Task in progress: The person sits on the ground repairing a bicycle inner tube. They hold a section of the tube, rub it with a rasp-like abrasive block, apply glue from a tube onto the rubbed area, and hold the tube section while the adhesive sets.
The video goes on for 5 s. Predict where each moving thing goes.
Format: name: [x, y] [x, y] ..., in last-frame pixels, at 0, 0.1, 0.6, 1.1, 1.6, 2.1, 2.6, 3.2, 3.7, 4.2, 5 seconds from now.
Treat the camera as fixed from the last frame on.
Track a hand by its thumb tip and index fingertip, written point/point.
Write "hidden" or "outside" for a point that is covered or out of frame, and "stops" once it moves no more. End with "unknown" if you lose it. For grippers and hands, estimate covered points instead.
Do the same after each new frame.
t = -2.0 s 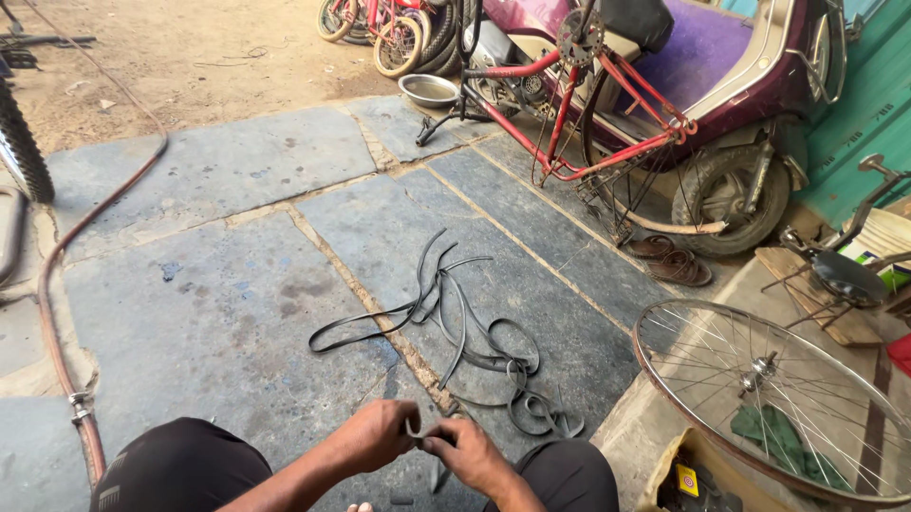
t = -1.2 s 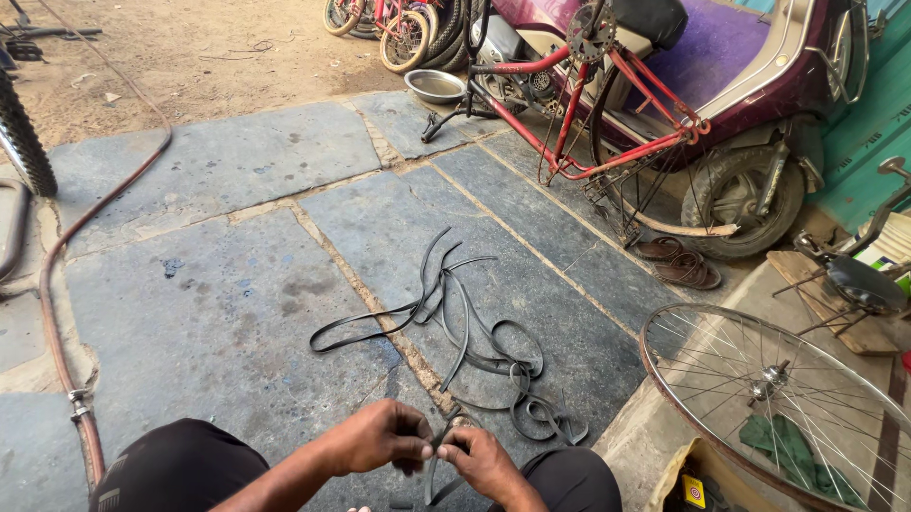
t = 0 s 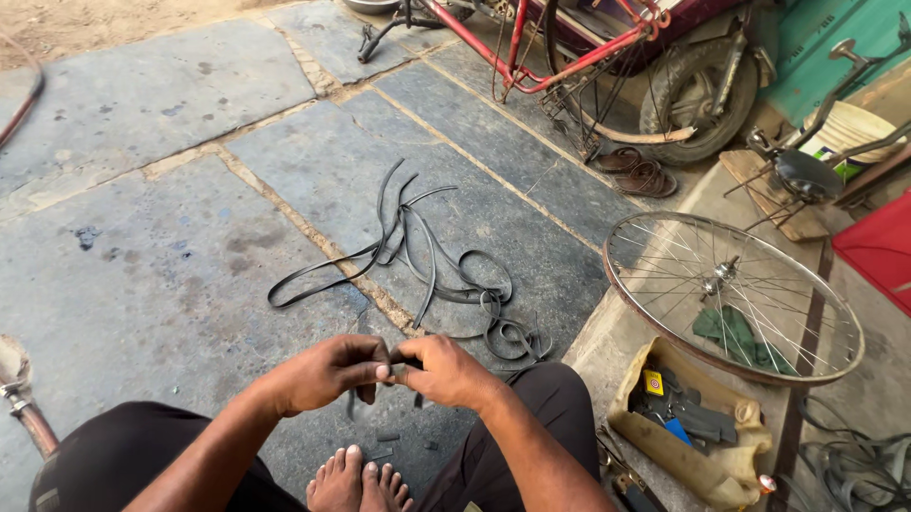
black rubber inner tube strip: [394, 370] [387, 365] [411, 375] [395, 360] [405, 385] [397, 366] [396, 389] [398, 399] [402, 354] [397, 349] [431, 363]
left hand: [388, 370]/[382, 381] [377, 364]/[369, 376] [383, 369]/[379, 375] [339, 361]/[330, 362] [402, 391]/[395, 396] [325, 356]/[317, 358] [386, 385]/[377, 391] [396, 393]/[395, 394] [309, 349]/[300, 350] [268, 345]/[265, 346] [421, 370]/[419, 377]
right hand: [394, 377]/[393, 368] [408, 371]/[411, 369] [440, 377]/[441, 376] [460, 362]/[463, 365] [403, 393]/[411, 393] [461, 371]/[465, 377] [411, 390]/[418, 388] [406, 398]/[409, 399] [494, 363]/[497, 363] [527, 352]/[528, 352] [445, 352]/[440, 350]

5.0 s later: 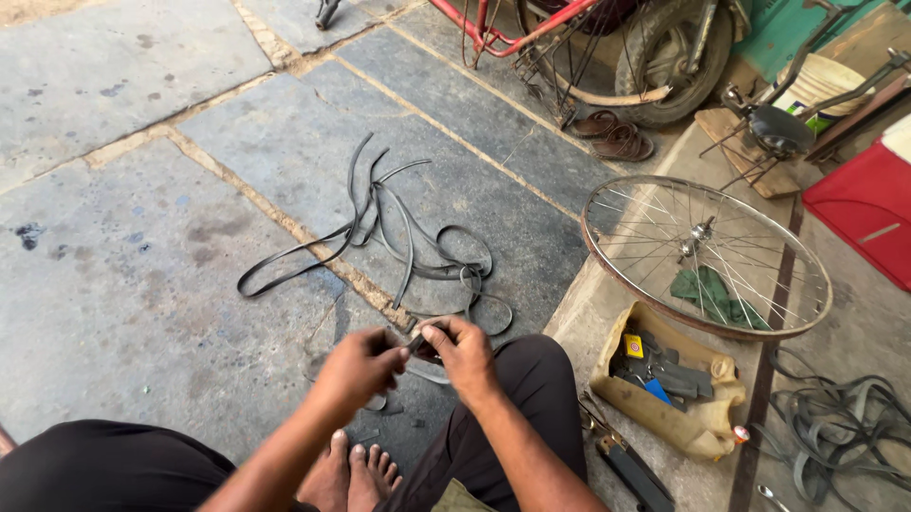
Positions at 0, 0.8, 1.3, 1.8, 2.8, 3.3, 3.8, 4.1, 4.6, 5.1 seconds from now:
black rubber inner tube strip: [413, 343] [425, 352] [424, 351] [420, 349] [409, 300] [386, 302] [355, 352] [402, 408] [450, 379] [452, 390]
left hand: [404, 350]/[401, 358] [418, 349]/[415, 355] [418, 347]/[416, 353] [429, 353]/[417, 347] [118, 287]/[71, 250] [109, 284]/[72, 246] [224, 386]/[235, 321] [386, 335]/[398, 335] [444, 382]/[457, 400] [447, 390]/[456, 409]
right hand: [427, 331]/[422, 329] [441, 337]/[421, 333] [437, 344]/[424, 348] [435, 341]/[432, 344] [693, 268]/[692, 274] [672, 276]/[671, 278] [505, 323]/[495, 321] [428, 377]/[429, 373] [465, 360]/[452, 373] [458, 357]/[459, 379]

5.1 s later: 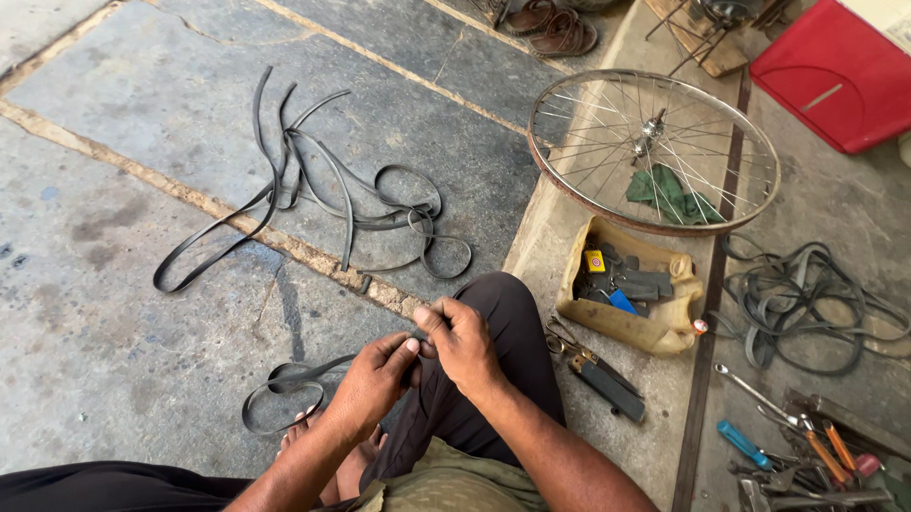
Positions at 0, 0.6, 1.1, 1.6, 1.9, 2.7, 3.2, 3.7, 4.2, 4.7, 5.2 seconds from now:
black rubber inner tube strip: [420, 343] [424, 343] [420, 344] [396, 328] [400, 325] [400, 322] [418, 342] stops
grey abrasive block with wooden core: [609, 388] [609, 388] [609, 388] [608, 376] [617, 352] [439, 331] [444, 309] [455, 295] [465, 280] [480, 276] [475, 299]
left hand: [414, 344]/[428, 360] [422, 346]/[428, 362] [412, 351]/[418, 364] [389, 336]/[396, 347] [391, 338]/[400, 325] [397, 330]/[403, 321] [420, 349]/[430, 334] [415, 353]/[424, 342] [419, 357]/[426, 346] stops
right hand: [419, 310]/[426, 330] [425, 322]/[436, 325] [554, 353]/[563, 343] [617, 392]/[632, 370] [627, 330]/[598, 321] [445, 320]/[458, 282] [451, 284]/[476, 247] [458, 275]/[485, 240] [467, 268]/[498, 234] [480, 268]/[513, 236] [479, 287]/[511, 248]

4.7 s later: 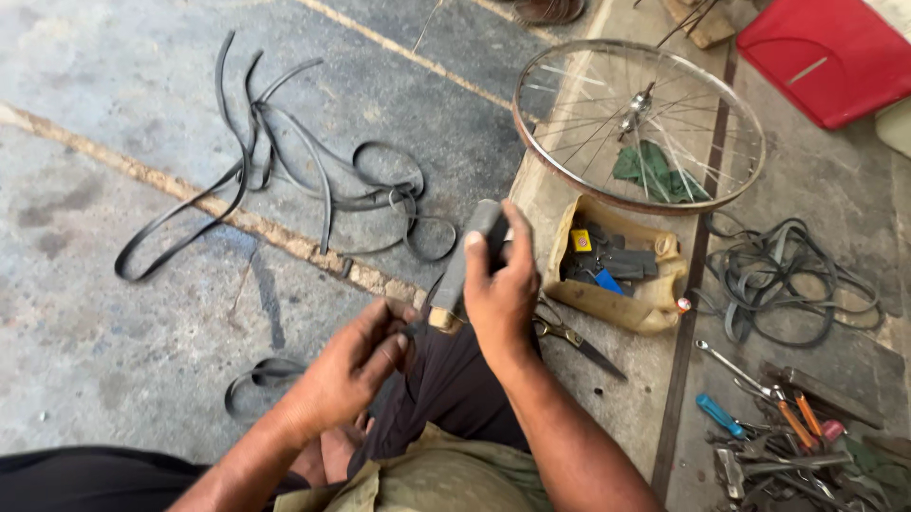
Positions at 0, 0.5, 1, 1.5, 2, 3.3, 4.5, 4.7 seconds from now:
black rubber inner tube strip: [411, 330] [408, 332] [400, 329] [388, 332] [392, 336] [389, 336] [399, 320] [397, 313]
grey abrasive block with wooden core: [467, 265] [462, 290] [428, 350] [411, 396] [414, 379] [412, 393] [431, 313] [444, 310]
left hand: [403, 342]/[416, 326] [401, 348]/[415, 328] [397, 346]/[409, 328] [397, 345]/[408, 326] [402, 343]/[412, 331] [397, 347]/[413, 327] [392, 326]/[396, 324] [382, 318]/[384, 318]
right hand: [465, 251]/[499, 217] [465, 271]/[497, 230] [436, 302]/[464, 251] [425, 338]/[449, 281] [414, 330]/[441, 270] [426, 321]/[449, 267] [408, 311]/[431, 247] [431, 306]/[439, 251]

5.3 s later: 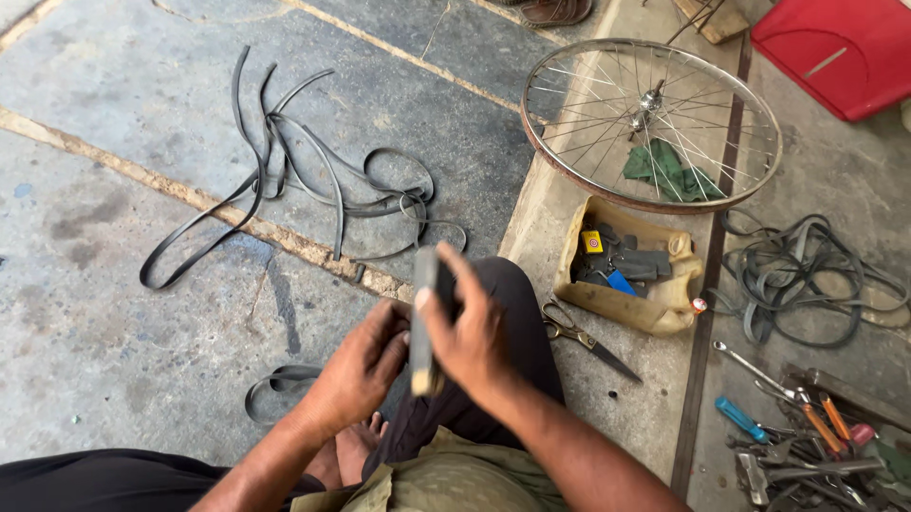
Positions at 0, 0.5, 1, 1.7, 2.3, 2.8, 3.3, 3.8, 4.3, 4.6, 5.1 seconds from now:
black rubber inner tube strip: [407, 331] [414, 339] [422, 340] [395, 336] [426, 344] [428, 332] [418, 334] [412, 328] [406, 339] [426, 339] [439, 352]
grey abrasive block with wooden core: [428, 320] [441, 300] [459, 278] [417, 388] [462, 285] [470, 276] [476, 283] [517, 279] [543, 354] [548, 357] [561, 365]
left hand: [406, 335]/[410, 326] [409, 345]/[416, 334] [414, 348]/[423, 333] [402, 343]/[416, 331] [422, 350]/[433, 335] [419, 341]/[422, 334] [413, 347]/[423, 334] [403, 342]/[413, 328] [399, 348]/[401, 343] [422, 350]/[431, 319] [431, 361]/[434, 307]
right hand: [427, 293]/[452, 243] [442, 282]/[468, 237] [459, 268]/[491, 227] [427, 340]/[454, 281] [458, 275]/[488, 233] [465, 269]/[501, 227] [469, 276]/[503, 232] [518, 265]/[548, 226] [551, 372]/[564, 323] [508, 377]/[504, 359] [456, 338]/[451, 329]

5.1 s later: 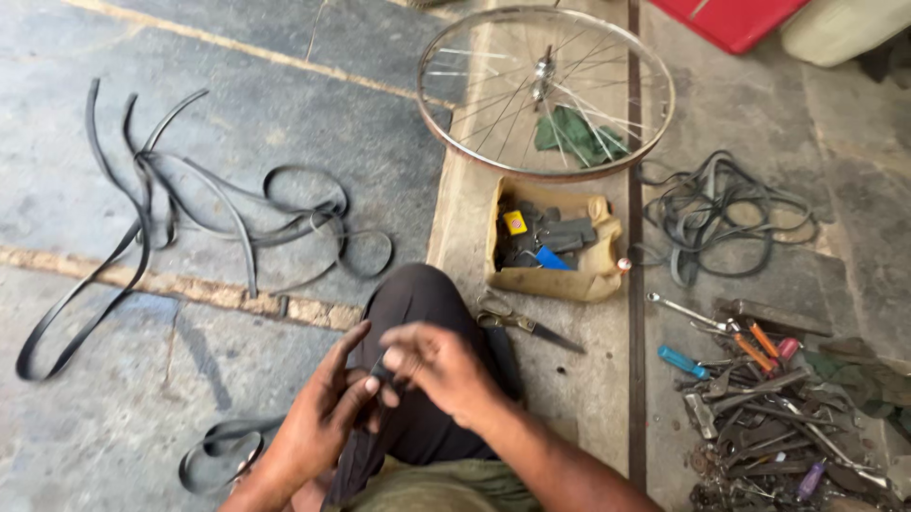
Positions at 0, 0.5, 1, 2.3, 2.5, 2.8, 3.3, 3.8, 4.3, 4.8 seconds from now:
black rubber inner tube strip: [382, 370] [381, 385] [388, 384] [401, 376] [403, 375] [409, 363] [430, 358] [443, 361] stops
grey abrasive block with wooden core: [501, 356] [501, 356] [501, 356] [501, 356] [514, 344] [453, 334] [436, 347] stops
yellow and red glue tube: [623, 265] [623, 265] [619, 274] [530, 349] [541, 339] [483, 307] [495, 317] [464, 326] [451, 336] [471, 329]
left hand: [373, 383]/[367, 325] [371, 388]/[374, 393] [373, 391]/[373, 403] [387, 385]/[390, 401] [388, 385]/[391, 400] [395, 374]/[398, 390] [417, 368]/[416, 387] [436, 364]/[436, 379] [442, 362]/[442, 377] [443, 359]/[443, 377]
right hand: [396, 351]/[391, 343] [386, 369]/[396, 371] [636, 263]/[631, 269] [503, 375]/[520, 362] [509, 365]/[532, 353] [458, 354]/[490, 344] [495, 317]/[492, 290] [468, 333]/[477, 308] [458, 345]/[463, 327] [471, 336]/[480, 328]

